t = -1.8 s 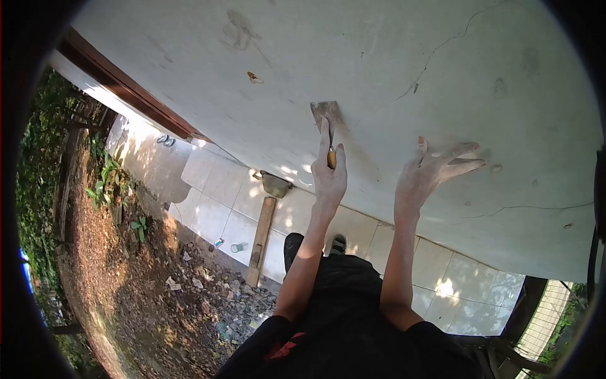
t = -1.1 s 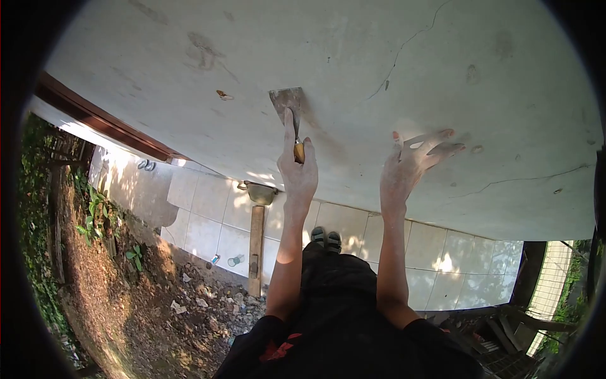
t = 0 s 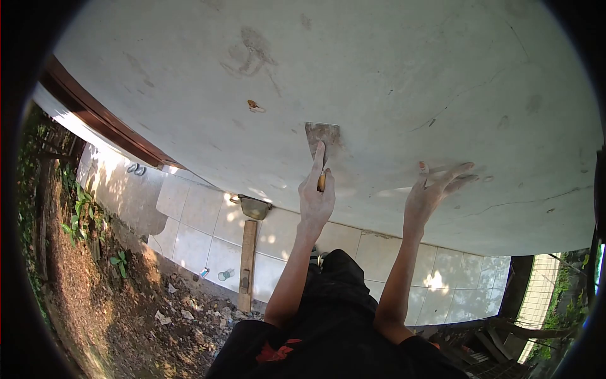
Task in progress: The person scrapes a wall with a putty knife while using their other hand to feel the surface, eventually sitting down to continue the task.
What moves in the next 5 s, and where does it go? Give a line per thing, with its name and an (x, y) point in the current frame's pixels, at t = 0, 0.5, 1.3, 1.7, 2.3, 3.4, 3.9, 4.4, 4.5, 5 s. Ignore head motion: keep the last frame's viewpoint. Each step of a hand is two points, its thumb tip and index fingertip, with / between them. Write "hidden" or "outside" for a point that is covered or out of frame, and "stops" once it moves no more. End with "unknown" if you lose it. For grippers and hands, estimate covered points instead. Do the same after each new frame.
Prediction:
metal putty knife with wooden handle: (321, 148) (328, 162) (334, 155) (338, 147) (331, 154) (329, 153) (327, 155) (328, 159) stops
left hand: (328, 173)/(316, 142) (332, 181)/(326, 155) (335, 181)/(332, 150) (338, 177)/(334, 143) (333, 180)/(328, 150) (330, 184)/(326, 150) (328, 184)/(324, 152) stops

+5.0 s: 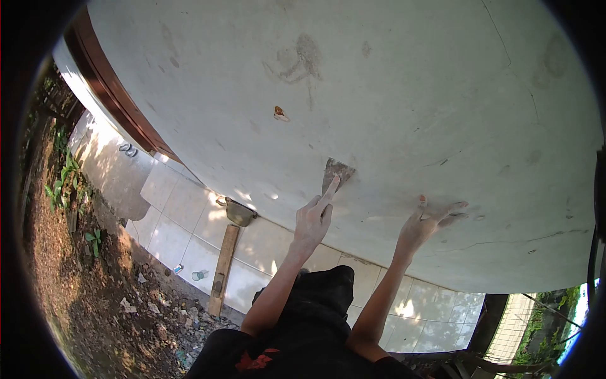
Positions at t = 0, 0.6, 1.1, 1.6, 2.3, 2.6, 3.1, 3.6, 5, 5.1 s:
metal putty knife with wooden handle: (334, 180) (334, 179) (336, 181) (330, 181) (331, 179) (330, 179) (329, 174) (330, 173) (323, 172) (323, 169)
left hand: (327, 205)/(333, 177) (328, 201)/(334, 175) (330, 202)/(337, 177) (324, 205)/(331, 178) (325, 202)/(332, 176) (325, 202)/(332, 176) (326, 199)/(330, 171) (325, 201)/(331, 170) (322, 194)/(325, 170) (321, 188)/(324, 165)

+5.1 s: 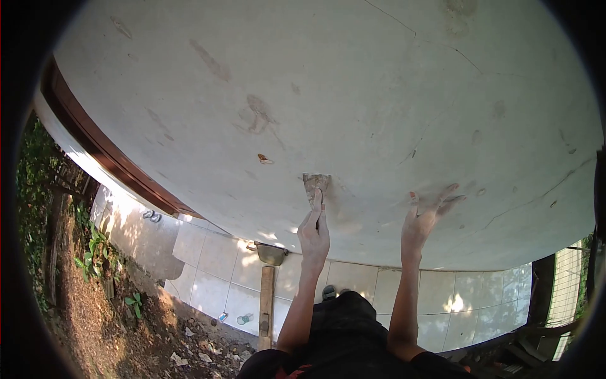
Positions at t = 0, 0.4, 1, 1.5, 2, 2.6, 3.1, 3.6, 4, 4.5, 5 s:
metal putty knife with wooden handle: (317, 194) (311, 186) (316, 191) (316, 187) (319, 194) (318, 193) (319, 185) (320, 176) (325, 193) (323, 189) (320, 178)
left hand: (321, 212)/(317, 190) (317, 207)/(311, 183) (320, 212)/(316, 189) (320, 209)/(316, 186) (324, 214)/(319, 190) (323, 215)/(318, 191) (323, 207)/(318, 184) (324, 200)/(318, 174) (328, 215)/(323, 192) (329, 212)/(322, 187) (323, 204)/(318, 177)

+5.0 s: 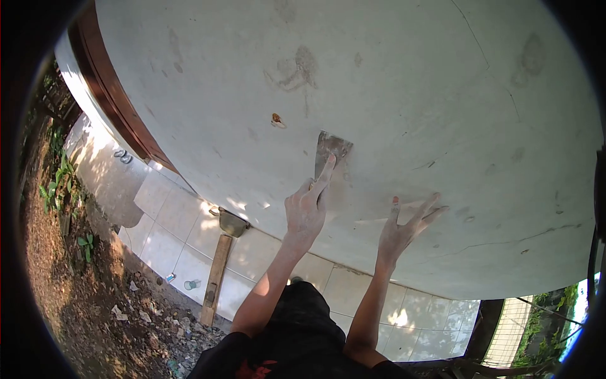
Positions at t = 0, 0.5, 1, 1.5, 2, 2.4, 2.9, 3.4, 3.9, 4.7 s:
metal putty knife with wooden handle: (329, 158) (326, 167) (325, 166) (332, 163) (325, 175) (326, 175) (333, 161) (322, 175) stops
left hand: (324, 186)/(330, 157) (321, 193)/(328, 166) (320, 193)/(326, 165) (330, 192)/(334, 163) (320, 198)/(324, 174) (322, 199)/(327, 176) (327, 190)/(339, 161) (318, 196)/(325, 173) (320, 196)/(330, 170) (324, 195)/(327, 171)

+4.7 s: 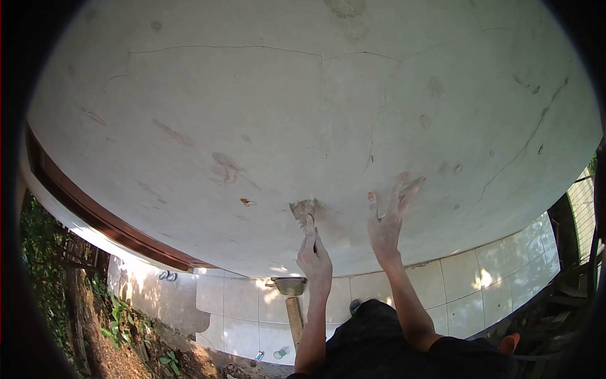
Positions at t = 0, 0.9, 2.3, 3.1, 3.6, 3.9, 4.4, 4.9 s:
metal putty knife with wooden handle: (306, 217) (303, 207) (296, 205) (305, 216) (306, 215) (298, 204) (303, 213) (298, 211)
left hand: (315, 233)/(306, 215) (314, 227)/(304, 206) (307, 226)/(298, 205) (315, 236)/(305, 215) (315, 236)/(306, 216) (311, 227)/(300, 206) stops

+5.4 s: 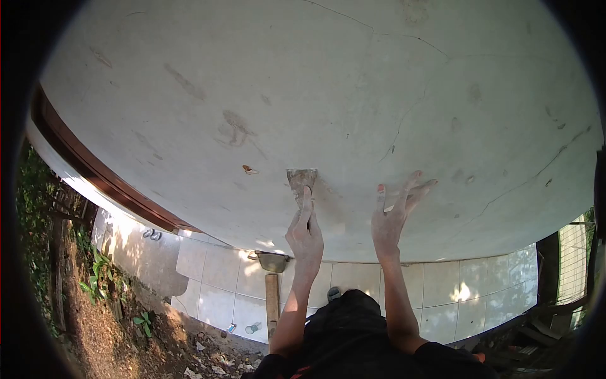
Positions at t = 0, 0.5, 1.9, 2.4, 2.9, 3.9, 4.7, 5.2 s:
metal putty knife with wooden handle: (303, 188) (310, 192) (309, 192) (311, 191) (312, 178) (310, 188) (315, 195) (315, 190)
left hand: (310, 213)/(306, 188) (316, 215)/(312, 190) (315, 213)/(312, 192) (317, 216)/(314, 191) (320, 204)/(315, 176) (321, 211)/(314, 186) (319, 217)/(316, 195) (322, 215)/(318, 190)

